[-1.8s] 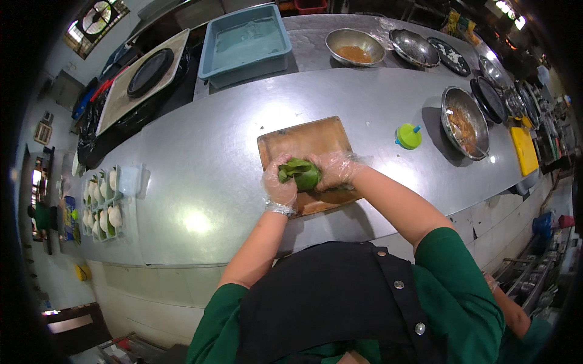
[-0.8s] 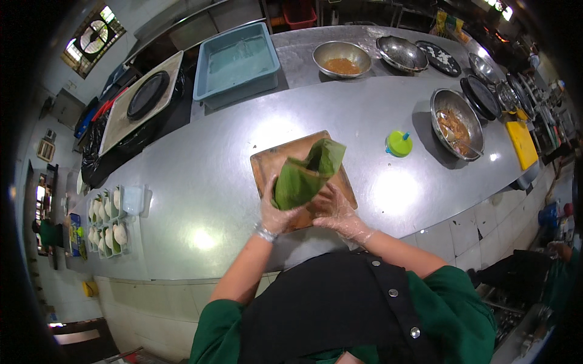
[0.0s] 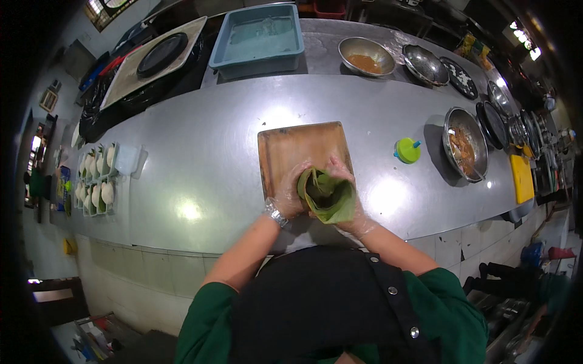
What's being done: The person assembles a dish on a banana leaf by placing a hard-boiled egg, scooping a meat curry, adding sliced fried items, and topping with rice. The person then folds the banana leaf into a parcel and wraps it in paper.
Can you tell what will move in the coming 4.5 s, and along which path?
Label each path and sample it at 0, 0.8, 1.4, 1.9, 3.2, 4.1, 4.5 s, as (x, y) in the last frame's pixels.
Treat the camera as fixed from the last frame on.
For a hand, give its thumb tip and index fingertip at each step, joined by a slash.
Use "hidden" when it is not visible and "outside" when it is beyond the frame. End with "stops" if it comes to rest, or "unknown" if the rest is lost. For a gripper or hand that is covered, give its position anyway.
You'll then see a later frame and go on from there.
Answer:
green banana leaf parcel: (325, 194) (328, 184) (327, 172) (299, 160) (130, 290) (82, 285) (69, 279)
left hand: (319, 196)/(310, 165) (331, 202)/(336, 177) (335, 184)/(315, 155) (290, 156)/(290, 155) (122, 295)/(128, 285) (80, 289)/(82, 281) (68, 282)/(70, 275)
right hand: (311, 211)/(325, 170) (322, 192)/(317, 176) (320, 161)/(319, 143) (303, 156)/(304, 144) (130, 297)/(129, 285) (80, 290)/(82, 280) (67, 281)/(70, 275)

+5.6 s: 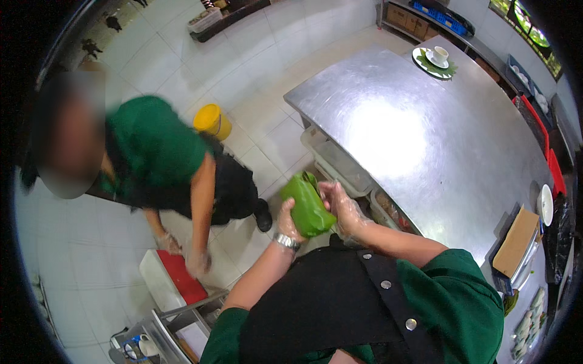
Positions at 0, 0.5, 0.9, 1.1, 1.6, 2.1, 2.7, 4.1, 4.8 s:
green banana leaf parcel: (308, 205) (285, 113) (288, 123) (297, 125) (300, 122) (299, 123) (298, 125) (301, 124) (328, 125)
translucent white plastic bin: (335, 162) (331, 177) (329, 188) (320, 193) (311, 196) (310, 182) stops
left hand: (290, 199)/(314, 189) (270, 102)/(291, 101) (283, 109)/(299, 114) (293, 110)/(306, 116) (293, 108)/(309, 115) (292, 109)/(311, 119) (290, 110)/(311, 120) (295, 112)/(313, 120) (329, 114)/(334, 119)
right hand: (331, 187)/(317, 190) (328, 195)/(332, 194) (328, 207)/(330, 207) (312, 215)/(314, 215) (304, 232)/(306, 229) (316, 166)/(321, 165) (333, 169)/(337, 170) (335, 154)/(338, 154) (356, 147)/(364, 143)

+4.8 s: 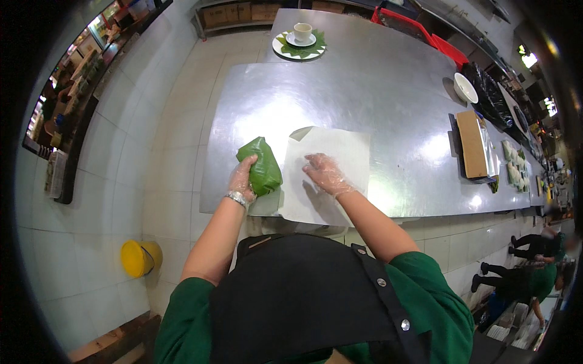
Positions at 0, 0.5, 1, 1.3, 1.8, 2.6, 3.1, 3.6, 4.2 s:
green banana leaf parcel: (261, 167) (278, 185) (286, 187) (283, 187) (277, 178) (299, 170) stops
white wrapping paper sheets: (326, 176) (326, 176) (331, 177) (334, 176) (349, 173) (359, 173) (359, 171) (361, 172) (364, 171)
left hand: (255, 155)/(259, 156) (270, 174)/(280, 174) (278, 176)/(288, 177) (273, 177)/(289, 177) (259, 166)/(285, 167) (287, 159)/(305, 160) (285, 160)/(301, 160) (285, 160)/(300, 160) (282, 159)/(298, 157)
right hand: (305, 169)/(306, 159) (318, 155)/(315, 144) (310, 139)/(307, 133) (315, 130)/(312, 126) (352, 126)/(351, 124) (346, 135)/(346, 132) (348, 136)/(347, 116) (354, 134)/(356, 109) (340, 213)/(346, 208)

